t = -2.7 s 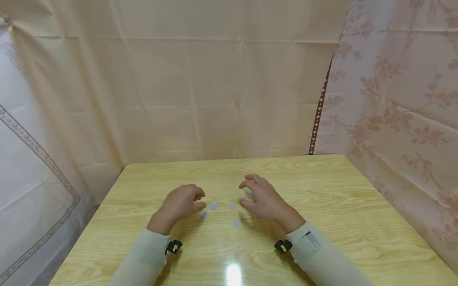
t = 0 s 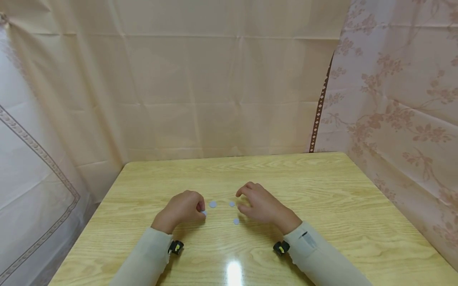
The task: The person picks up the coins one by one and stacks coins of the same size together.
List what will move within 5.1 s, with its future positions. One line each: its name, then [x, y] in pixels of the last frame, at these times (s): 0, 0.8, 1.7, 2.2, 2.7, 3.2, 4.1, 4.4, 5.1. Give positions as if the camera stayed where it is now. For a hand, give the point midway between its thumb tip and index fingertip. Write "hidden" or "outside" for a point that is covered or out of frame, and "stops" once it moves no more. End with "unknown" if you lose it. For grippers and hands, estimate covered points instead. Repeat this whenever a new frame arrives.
large silver coin: [204, 213] [207, 209] [219, 210] [223, 211] [225, 212] [227, 214] [228, 214] [228, 214] [230, 217]
left hand: [203, 215] [208, 211] [221, 211] [222, 210] [224, 211] [226, 212] [227, 213] [227, 212] [229, 218]
right hand: [238, 202] [237, 204] [232, 207] [232, 205] [232, 206] [231, 207] [231, 210] [232, 210] [234, 213]

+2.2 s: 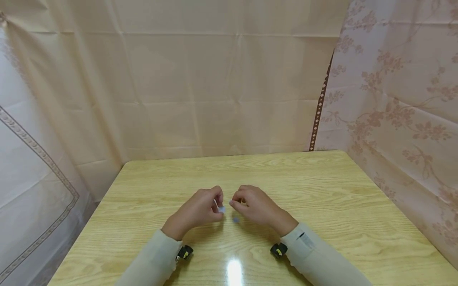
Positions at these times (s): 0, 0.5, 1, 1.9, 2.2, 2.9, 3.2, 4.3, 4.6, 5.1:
large silver coin: [223, 210] [225, 211] [227, 212] [228, 213] [228, 213] [230, 216] [231, 218] [233, 227] stops
left hand: [222, 209] [224, 210] [226, 211] [227, 211] [226, 211] [229, 217] [230, 221] [230, 228] stops
right hand: [231, 204] [231, 205] [231, 206] [231, 209] [231, 209] [233, 212] [235, 215] [239, 226] stops

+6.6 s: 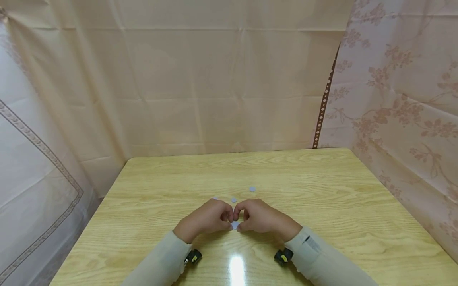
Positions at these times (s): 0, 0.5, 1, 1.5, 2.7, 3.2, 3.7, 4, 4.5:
left hand: [232, 226] [229, 226] [218, 189] [210, 182] [216, 197] [217, 199] stops

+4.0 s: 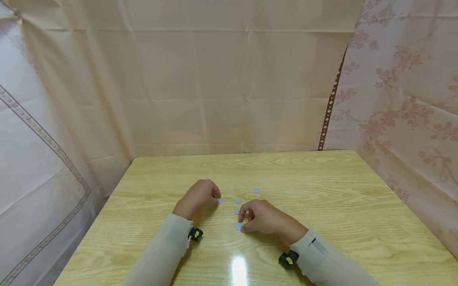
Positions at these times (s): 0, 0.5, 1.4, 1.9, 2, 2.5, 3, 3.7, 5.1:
large silver coin: [220, 201] [220, 201] [222, 198] [225, 196] [225, 196] [227, 199] [231, 202] [231, 212] [236, 222]
left hand: [220, 202] [221, 202] [222, 199] [225, 197] [226, 197] [227, 200] [230, 203] [230, 213] [234, 224]

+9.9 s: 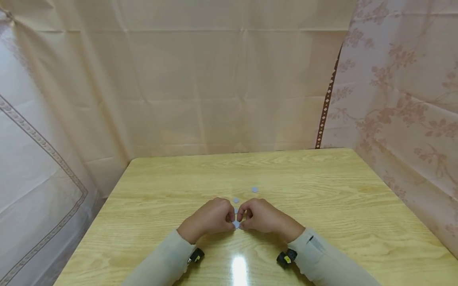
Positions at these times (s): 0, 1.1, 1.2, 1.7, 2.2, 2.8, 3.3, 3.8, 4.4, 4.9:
large silver coin: [237, 225] [237, 225] [237, 225] [230, 221] [226, 219] stops
large silver coin: [236, 224] [236, 224] [236, 224] [230, 221] [226, 219] stops
left hand: [234, 225] [234, 226] [234, 226] [229, 223] [225, 221] stops
right hand: [240, 224] [240, 224] [241, 224] [241, 219] [246, 209] [254, 198] [259, 197] [264, 207] stops

